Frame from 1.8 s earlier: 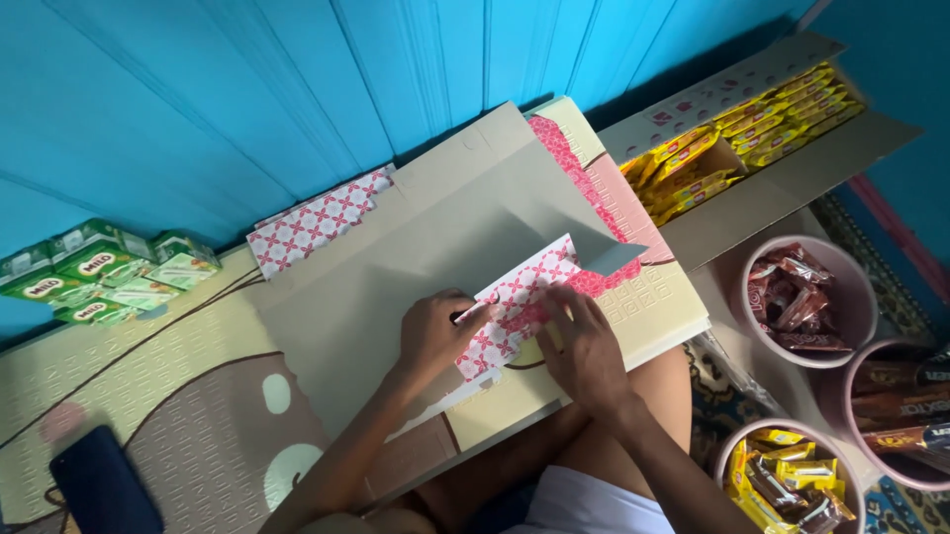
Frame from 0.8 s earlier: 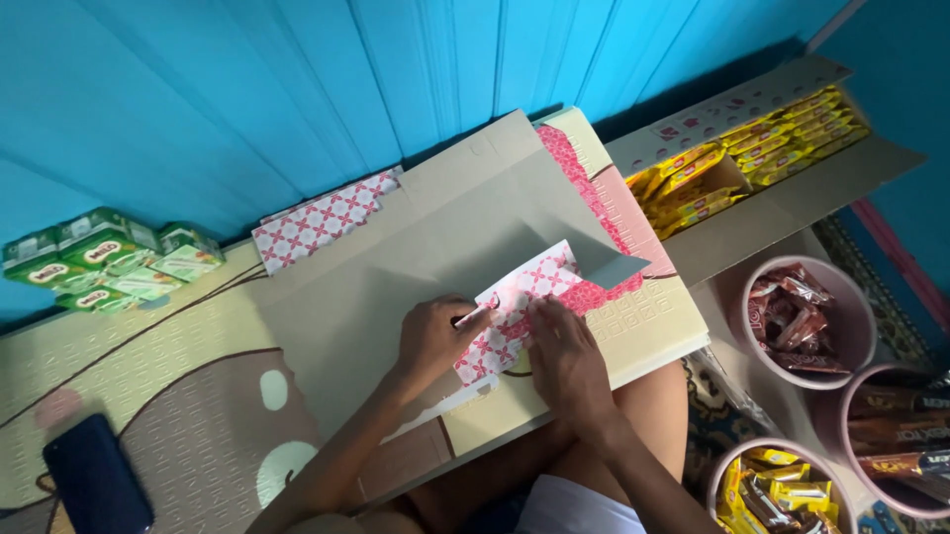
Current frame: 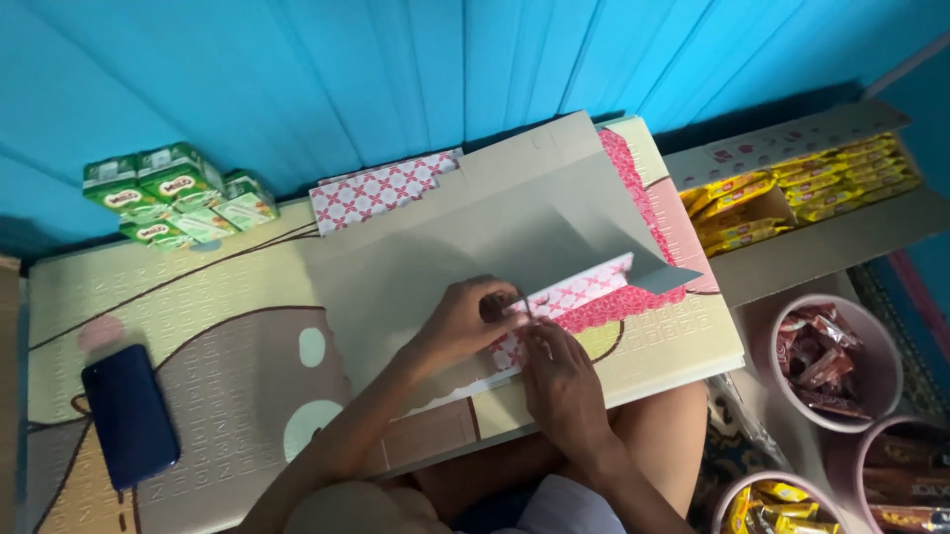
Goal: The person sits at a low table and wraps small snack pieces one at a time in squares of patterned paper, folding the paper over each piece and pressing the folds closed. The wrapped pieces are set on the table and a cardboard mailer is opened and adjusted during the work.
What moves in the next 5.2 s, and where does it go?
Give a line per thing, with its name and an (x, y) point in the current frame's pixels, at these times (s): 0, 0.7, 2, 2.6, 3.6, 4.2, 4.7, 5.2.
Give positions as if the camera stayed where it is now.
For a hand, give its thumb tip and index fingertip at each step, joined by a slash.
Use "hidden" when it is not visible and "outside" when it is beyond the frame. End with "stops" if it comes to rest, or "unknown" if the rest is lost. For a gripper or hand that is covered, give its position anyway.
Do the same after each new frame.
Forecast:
left hand: (519, 322)/(516, 302) (502, 316)/(494, 313) (464, 377)/(463, 360) (443, 391)/(439, 378) (472, 387)/(456, 367) (389, 356)/(383, 322) (385, 347)/(379, 313) (384, 345)/(378, 312)
right hand: (528, 362)/(518, 331) (495, 369)/(493, 341) (517, 395)/(501, 366) (507, 344)/(498, 347) (499, 389)/(494, 370) (491, 379)/(474, 356) (481, 387)/(461, 366) (455, 392)/(437, 373)

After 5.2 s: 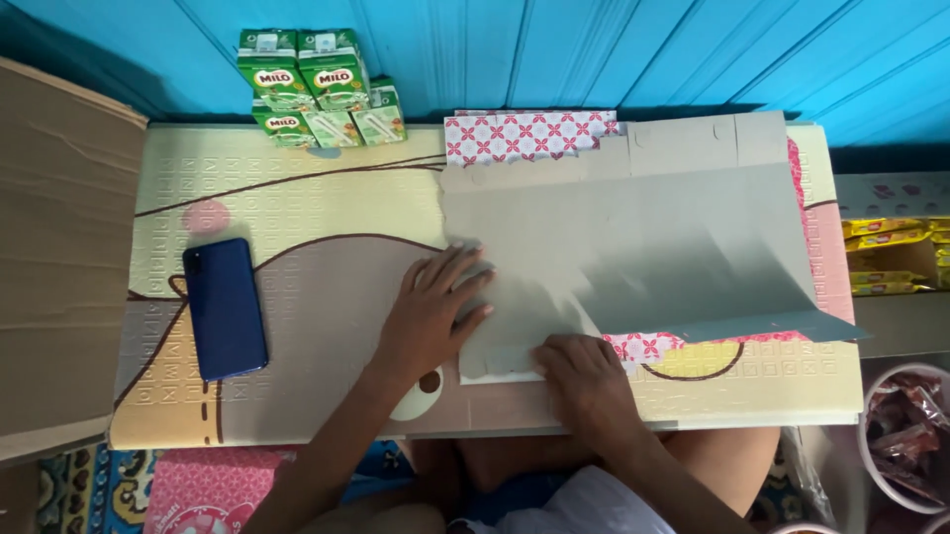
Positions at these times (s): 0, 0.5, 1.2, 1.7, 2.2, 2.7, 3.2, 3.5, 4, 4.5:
right hand: (548, 376)/(537, 353) (522, 374)/(517, 348) (501, 376)/(500, 351) (494, 372)/(486, 356) (499, 376)/(497, 359) (528, 377)/(515, 360) (550, 376)/(530, 354) (560, 387)/(544, 358) (581, 382)/(568, 353) (596, 380)/(584, 352)

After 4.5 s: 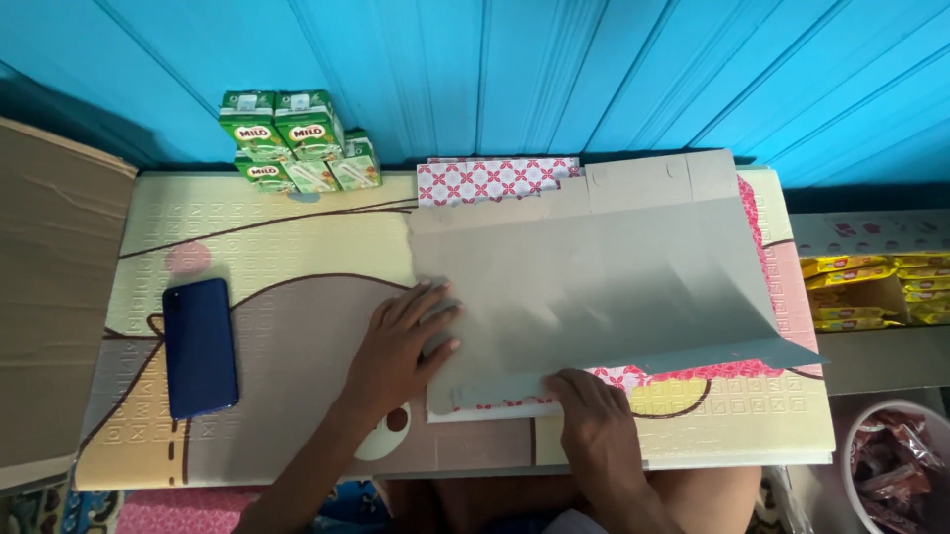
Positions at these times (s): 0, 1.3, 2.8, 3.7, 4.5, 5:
right hand: (562, 410)/(548, 383) (531, 412)/(512, 380) (474, 418)/(457, 389) (493, 408)/(477, 389) (533, 406)/(518, 380) (551, 408)/(539, 385)

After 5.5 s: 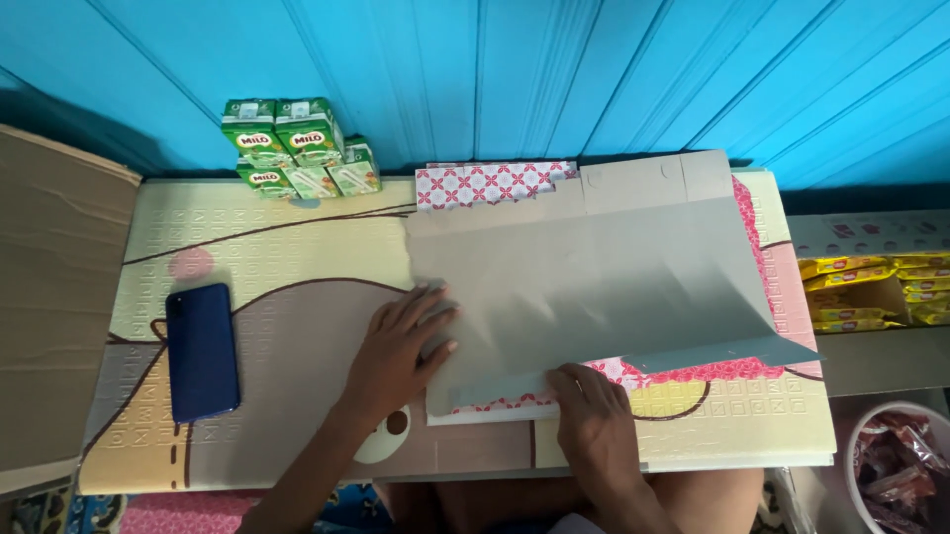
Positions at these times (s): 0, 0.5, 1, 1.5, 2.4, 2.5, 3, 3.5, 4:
right hand: (562, 404)/(551, 376) (546, 406)/(537, 383) (512, 408)/(510, 383) (495, 410)/(482, 387) (459, 405)/(451, 389) (461, 409)/(448, 389) (486, 411)/(478, 393) (499, 405)/(489, 389) (535, 407)/(521, 387)

